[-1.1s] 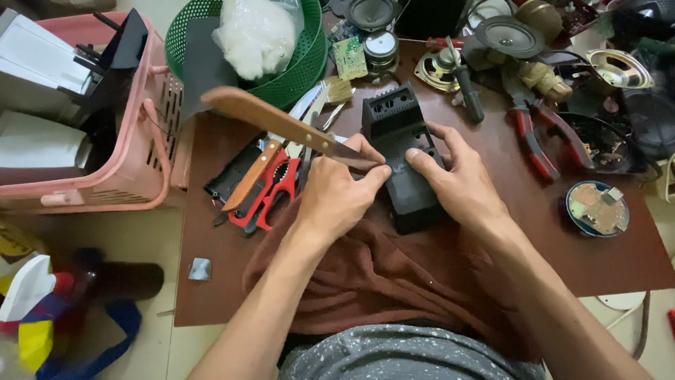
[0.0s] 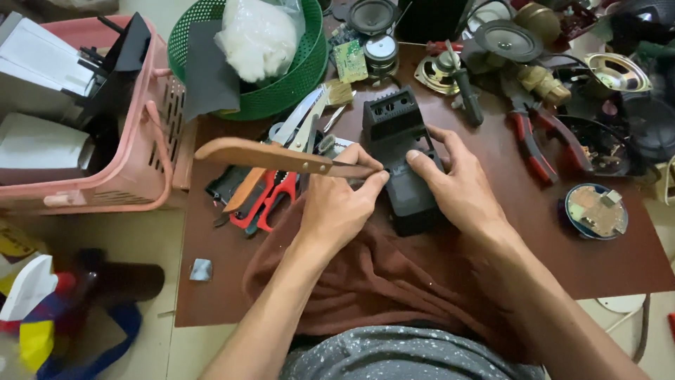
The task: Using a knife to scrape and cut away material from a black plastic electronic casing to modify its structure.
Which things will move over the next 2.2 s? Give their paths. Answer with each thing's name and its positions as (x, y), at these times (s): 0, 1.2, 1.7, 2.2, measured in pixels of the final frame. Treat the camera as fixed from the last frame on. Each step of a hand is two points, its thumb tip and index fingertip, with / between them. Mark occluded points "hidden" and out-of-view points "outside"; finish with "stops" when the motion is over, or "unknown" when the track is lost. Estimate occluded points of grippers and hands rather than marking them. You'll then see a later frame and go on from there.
wooden-handled knife: (287, 159) (275, 157) (290, 140) (284, 140)
right hand: (407, 156)/(421, 126) (429, 156)/(417, 131) stops

